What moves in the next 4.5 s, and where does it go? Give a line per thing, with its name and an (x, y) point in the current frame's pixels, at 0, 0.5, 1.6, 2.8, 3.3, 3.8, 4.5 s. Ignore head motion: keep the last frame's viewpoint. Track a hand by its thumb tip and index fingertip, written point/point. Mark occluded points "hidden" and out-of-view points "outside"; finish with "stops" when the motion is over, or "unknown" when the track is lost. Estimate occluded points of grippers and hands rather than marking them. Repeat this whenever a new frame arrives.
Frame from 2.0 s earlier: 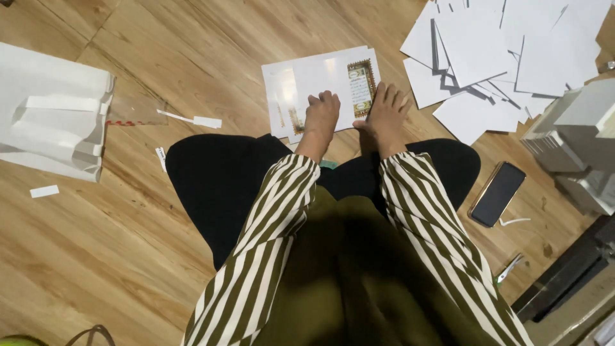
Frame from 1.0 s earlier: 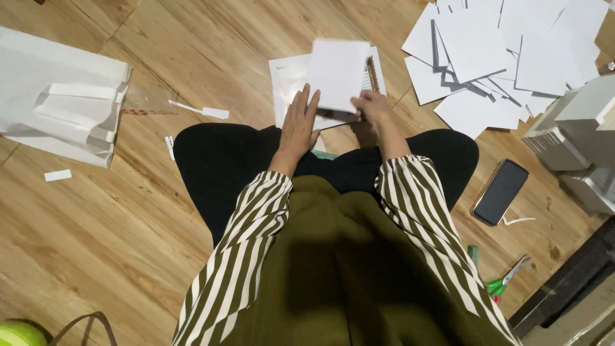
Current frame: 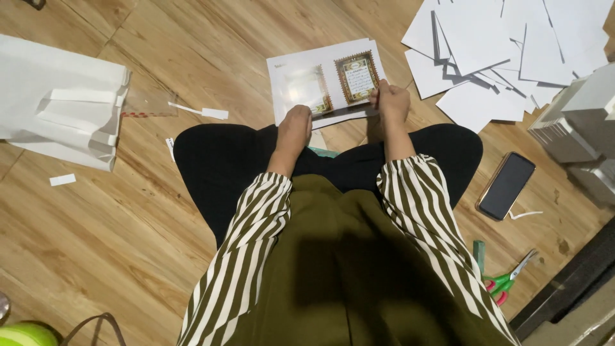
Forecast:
white sheet with ornate printed frames: (327, 82) (331, 81) (316, 81) (315, 77) (315, 77) (314, 79) (322, 84)
left hand: (309, 117)/(309, 117) (308, 120)/(310, 115) (302, 97)/(291, 85) (297, 101)/(292, 70) (298, 102)/(292, 71) (304, 104)/(319, 79) (310, 109)/(329, 79)
right hand: (383, 83)/(377, 91) (364, 92)/(366, 94) (325, 85)/(340, 53) (325, 81)/(337, 52) (323, 83)/(337, 53) (323, 85)/(338, 56) (347, 105)/(388, 82)

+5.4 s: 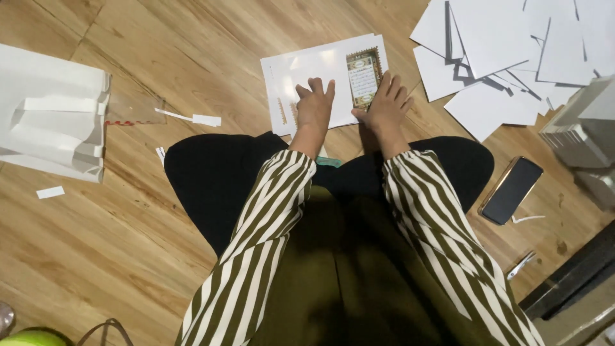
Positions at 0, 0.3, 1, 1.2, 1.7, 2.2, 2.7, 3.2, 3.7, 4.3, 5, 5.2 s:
white sheet with ornate printed frames: (324, 86) (324, 87) (325, 90) (361, 56) (495, 42) stops
white sheet with ornate printed frames: (364, 75) (364, 75) (364, 75) (364, 75) (328, 83) (327, 83) (336, 79) (305, 86) (326, 71) (335, 76) (312, 88) (314, 85)
left hand: (309, 114)/(330, 82) (313, 118)/(326, 87) (324, 129)/(319, 101) (329, 123)/(320, 91) (318, 136)/(317, 120) (318, 129)/(314, 127) (324, 126)/(325, 121) (302, 121)/(308, 115) (297, 122)/(310, 118) (300, 115)/(306, 102) (301, 94)/(292, 100) (301, 91)/(290, 95)
right hand: (352, 115)/(389, 74) (353, 126)/(388, 86) (339, 113)/(347, 109) (364, 87)/(365, 85) (383, 94)/(397, 92) (389, 90)/(396, 92) (383, 82)/(386, 93) (337, 121)/(326, 95) (362, 89)/(372, 74) (367, 97)/(382, 89) (325, 103)/(335, 83) (324, 96)/(336, 64)

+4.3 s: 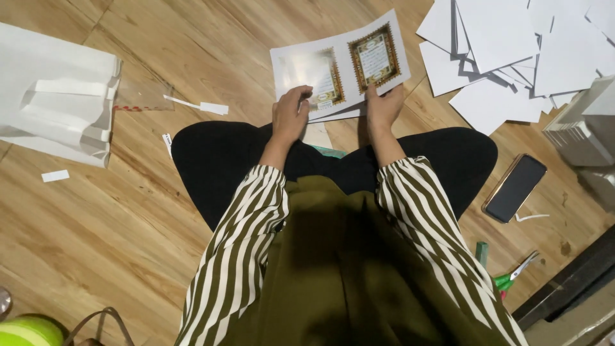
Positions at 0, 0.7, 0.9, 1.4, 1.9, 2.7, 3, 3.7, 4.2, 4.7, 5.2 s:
white sheet with ornate printed frames: (340, 67) (317, 76) (319, 72) (322, 71) (322, 71) (322, 71) (323, 70) (328, 82) (329, 77) (322, 74) (326, 73)
left hand: (305, 103)/(311, 91) (306, 85)/(297, 90) (306, 81)/(296, 85) (305, 78)/(294, 76) (304, 79)/(293, 78) (304, 79)/(293, 77) (308, 80)/(289, 37) (322, 99)/(333, 67) (317, 98)/(333, 67) (322, 90)/(330, 66) (317, 93)/(334, 66)
right hand: (371, 88)/(386, 80) (331, 89)/(340, 70) (329, 84)/(342, 53) (330, 83)/(341, 52) (332, 85)/(341, 53) (332, 85)/(341, 54) (330, 85)/(344, 54) (350, 122)/(361, 98) (357, 96)/(369, 96) (344, 41)/(355, 41) (362, 112)/(371, 109)

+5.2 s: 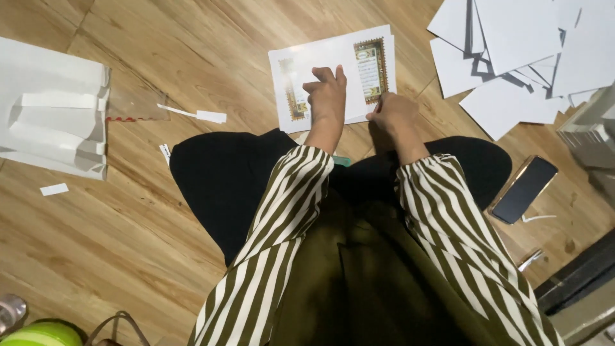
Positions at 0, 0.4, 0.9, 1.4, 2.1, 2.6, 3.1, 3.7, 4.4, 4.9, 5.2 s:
white sheet with ornate printed frames: (331, 81) (331, 78) (502, 26) (597, 46) stops
white sheet with ornate printed frames: (371, 69) (371, 69) (371, 69) (346, 100) (344, 114) (347, 104) (350, 97) (346, 101) (367, 95) (362, 96) (380, 99)
left hand: (321, 97)/(339, 68) (322, 103)/(327, 73) (329, 133)/(322, 96) (329, 131)/(328, 101) (345, 94)/(346, 88) (349, 96)/(345, 90) (330, 98)/(329, 97) (333, 99)/(325, 108) (341, 84)/(325, 100) (331, 93)/(335, 89) (320, 99)/(320, 71)
right hand: (369, 117)/(379, 114) (360, 106)/(371, 102) (441, 64)/(439, 58) (391, 97)/(397, 98) (347, 113)/(357, 82) (342, 117)/(345, 87) (371, 91)/(367, 71) (340, 83)/(342, 75) (361, 76)/(375, 52) (351, 73)/(371, 48) (354, 81)/(380, 50)

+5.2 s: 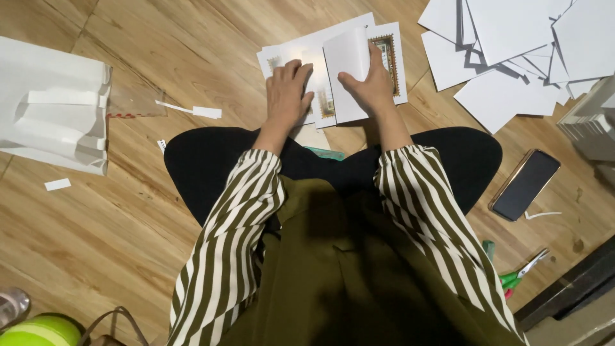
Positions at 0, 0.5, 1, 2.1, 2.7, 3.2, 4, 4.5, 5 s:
white sheet with ornate printed frames: (346, 77) (336, 77) (327, 74) (327, 73) (328, 79) (332, 79) (331, 78) (330, 76) (357, 51)
left hand: (311, 95)/(310, 66) (307, 101)/(301, 62) (306, 100)/(298, 60) (305, 102)/(297, 57) (321, 89)/(328, 77) (326, 97)/(340, 66) (326, 93)/(339, 66) (325, 112)/(331, 72) (332, 102)/(315, 66)
right hand: (342, 75)/(367, 45) (350, 70)/(362, 38) (339, 66)/(348, 39) (332, 69)/(343, 41) (331, 78)/(343, 49) (363, 108)/(412, 88) (358, 49)/(401, 7) (360, 121)/(383, 79) (370, 84)/(373, 78)

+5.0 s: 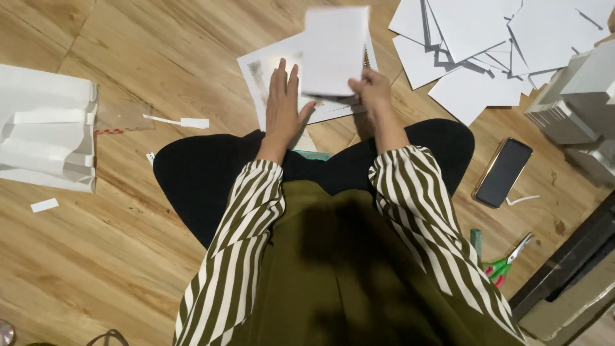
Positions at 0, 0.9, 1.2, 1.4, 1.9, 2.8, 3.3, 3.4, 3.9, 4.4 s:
white sheet with ornate printed frames: (334, 52) (464, 18) stops
left hand: (315, 101)/(295, 67) (275, 70)/(283, 84) (281, 87)/(280, 87) (282, 97)/(255, 52) (287, 105)/(276, 66) (284, 105)/(271, 63) (290, 96)/(299, 59) (305, 95)/(308, 77) (303, 108)/(315, 73) (309, 94)/(314, 76)
right hand: (349, 82)/(352, 77) (295, 108)/(292, 97) (299, 81)/(311, 49) (312, 81)/(319, 45) (307, 74)/(321, 45) (299, 81)/(312, 50) (300, 82)/(313, 52) (306, 80)/(314, 54) (340, 108)/(381, 78) (321, 45)/(366, 10)

